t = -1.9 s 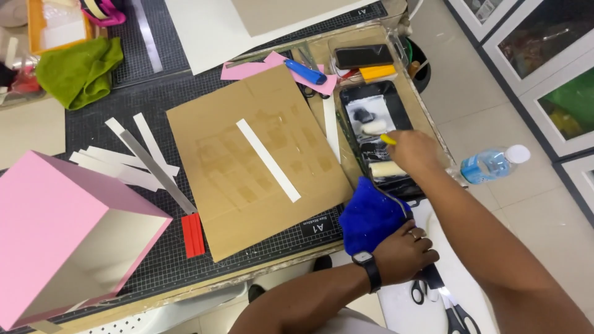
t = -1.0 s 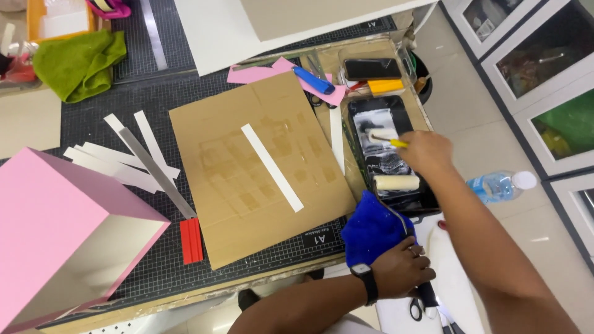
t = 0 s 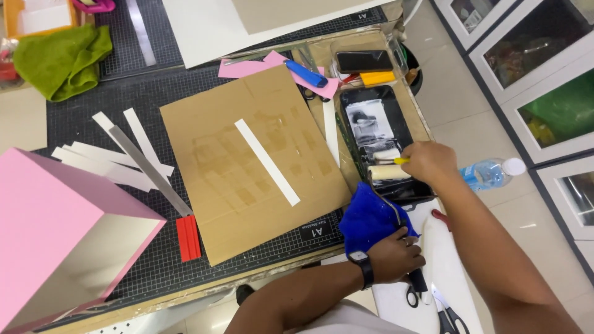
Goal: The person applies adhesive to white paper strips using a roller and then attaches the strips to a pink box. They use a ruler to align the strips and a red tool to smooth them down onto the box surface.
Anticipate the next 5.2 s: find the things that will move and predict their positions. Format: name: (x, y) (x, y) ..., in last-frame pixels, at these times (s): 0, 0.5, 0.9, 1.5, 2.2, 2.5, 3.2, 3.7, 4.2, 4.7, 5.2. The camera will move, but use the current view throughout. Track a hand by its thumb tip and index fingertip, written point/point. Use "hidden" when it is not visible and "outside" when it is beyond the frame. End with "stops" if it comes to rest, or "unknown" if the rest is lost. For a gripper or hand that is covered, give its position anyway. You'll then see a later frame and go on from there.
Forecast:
small paint roller with yellow handle: (394, 161) (398, 155) (401, 140) (295, 196) (290, 200) (283, 188) (260, 157) (257, 143) (255, 140) (255, 134) (262, 140)
left hand: (411, 280)/(417, 263) (411, 285)/(417, 268) (373, 251)/(375, 224) (313, 232)/(299, 205) stops
right hand: (408, 163)/(403, 158) (409, 161)/(404, 154) (409, 151)/(414, 140) (308, 204)/(303, 196) (300, 208)/(297, 199) (294, 197)/(292, 189) (268, 163)/(267, 154) (265, 150)/(263, 142) (265, 147)/(262, 140) (265, 140)/(263, 130) (275, 147)/(272, 137)

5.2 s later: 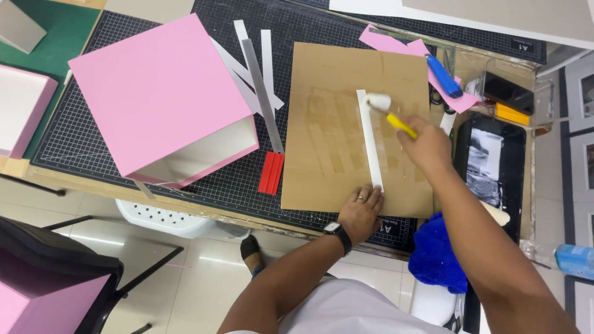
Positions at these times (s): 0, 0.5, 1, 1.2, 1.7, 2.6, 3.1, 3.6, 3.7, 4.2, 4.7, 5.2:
small paint roller with yellow handle: (391, 118) (376, 127) (375, 112) (387, 105) (400, 156) (390, 180) (391, 182) (386, 159) (383, 151) (379, 114) (455, 138) (519, 220)
right hand: (401, 131)/(402, 120) (379, 137)/(380, 128) (382, 121)/(383, 113) (394, 116)/(396, 107) (412, 170)/(413, 159) (397, 193)/(396, 183) (400, 192)/(397, 187) (394, 170)/(392, 165) (391, 163)/(389, 156) (389, 125)/(389, 115) (463, 157)/(471, 143) (526, 237)/(534, 231)

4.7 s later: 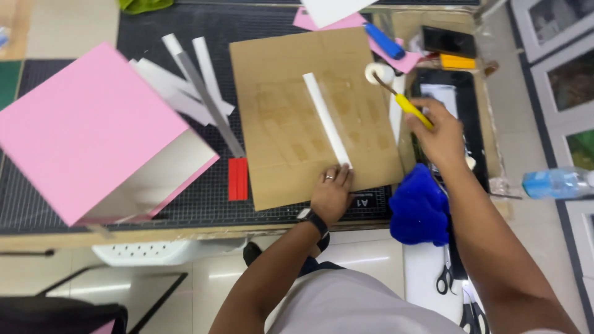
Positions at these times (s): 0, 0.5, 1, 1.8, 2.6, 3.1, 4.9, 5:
small paint roller with yellow handle: (399, 98) (481, 161) (474, 166) (471, 169) (471, 169) hidden hidden hidden
white paper strip: (328, 122) (328, 122) (328, 122) (325, 121) (328, 142) (231, 202) outside outside
left hand: (353, 197)/(352, 171) (352, 190)/(351, 169) (347, 187)/(352, 168) (303, 214)/(312, 202) (291, 198)/(294, 182) (175, 237)/(195, 234) outside outside
right hand: (410, 115)/(414, 100) (489, 175)/(495, 167) (463, 172)/(472, 162) (343, 166)/(353, 162) (327, 162)/(342, 158) (261, 212)/(270, 210) (112, 229)/(115, 235) (107, 229)/(109, 236)

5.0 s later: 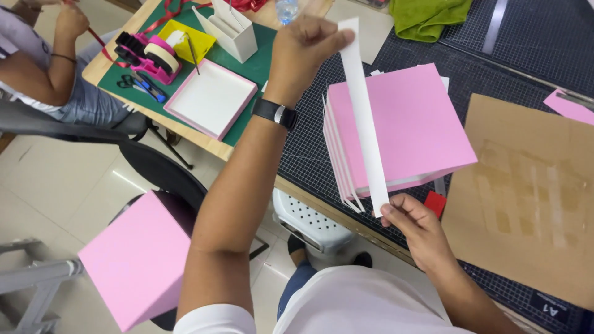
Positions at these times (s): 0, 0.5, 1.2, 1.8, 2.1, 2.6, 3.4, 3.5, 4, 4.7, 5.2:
white paper strip: (365, 118) (355, 134) (352, 136) (352, 136) (352, 137) (352, 137) (352, 137) (351, 134) (352, 137) stops
left hand: (352, 33)/(325, 54) (337, 65)/(325, 79) (335, 72)/(323, 84) (335, 73)/(326, 84) (335, 74)/(330, 82) (335, 74)/(331, 81) (335, 75)/(328, 83) (335, 75)/(327, 84) (334, 75)/(323, 86) (335, 79)/(333, 80) (335, 79)/(333, 80)
right hand: (388, 209)/(385, 215) (382, 202)/(385, 209) (378, 203)/(382, 212) (377, 202)/(381, 211) (377, 202)/(381, 210) (376, 202)/(381, 211) (376, 202)/(381, 211) (375, 202)/(380, 211) (376, 202)/(380, 209) (374, 203)/(376, 205) (374, 203)/(377, 205)

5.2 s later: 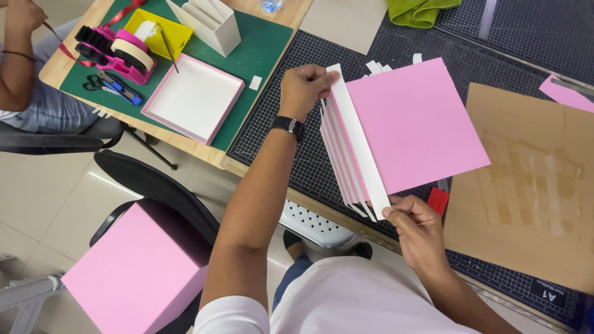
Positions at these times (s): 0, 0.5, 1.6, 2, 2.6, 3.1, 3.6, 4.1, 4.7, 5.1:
left hand: (335, 77)/(333, 77) (336, 76)/(334, 77) (334, 79)/(331, 79) (334, 78)/(331, 79) (333, 80)/(330, 81) (329, 71)/(322, 46) (344, 121)/(353, 119) (349, 133)/(355, 129) (357, 158)/(364, 156) (360, 165)/(367, 162)

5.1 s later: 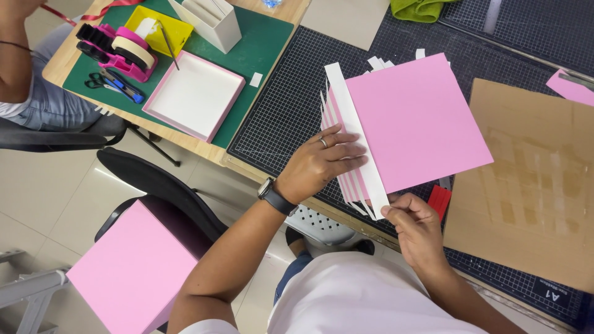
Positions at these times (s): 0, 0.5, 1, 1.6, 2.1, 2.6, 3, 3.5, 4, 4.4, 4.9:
red plastic squeegee: (439, 201) (439, 201) (439, 201) (439, 201) (439, 201) (435, 207) (433, 205) (437, 212) (392, 162) (357, 115) (346, 93)
left hand: (360, 164)/(367, 161) (358, 164)/(366, 161) (357, 165)/(364, 162) (345, 156)/(364, 151) (322, 106)/(341, 93) (333, 141)/(369, 137) (359, 184)/(390, 188) (340, 159)/(378, 152) (306, 98)/(316, 53) (313, 104)/(306, 52) (313, 102)/(299, 52)
right hand: (384, 210)/(386, 209) (382, 210)/(385, 209) (382, 209)/(386, 209) (388, 214)/(389, 220) (394, 214)/(395, 224) (444, 205)/(444, 211) (425, 211)/(450, 197) (438, 221)/(444, 207) (410, 171)/(395, 142) (368, 121)/(361, 105) (356, 94)/(350, 77)

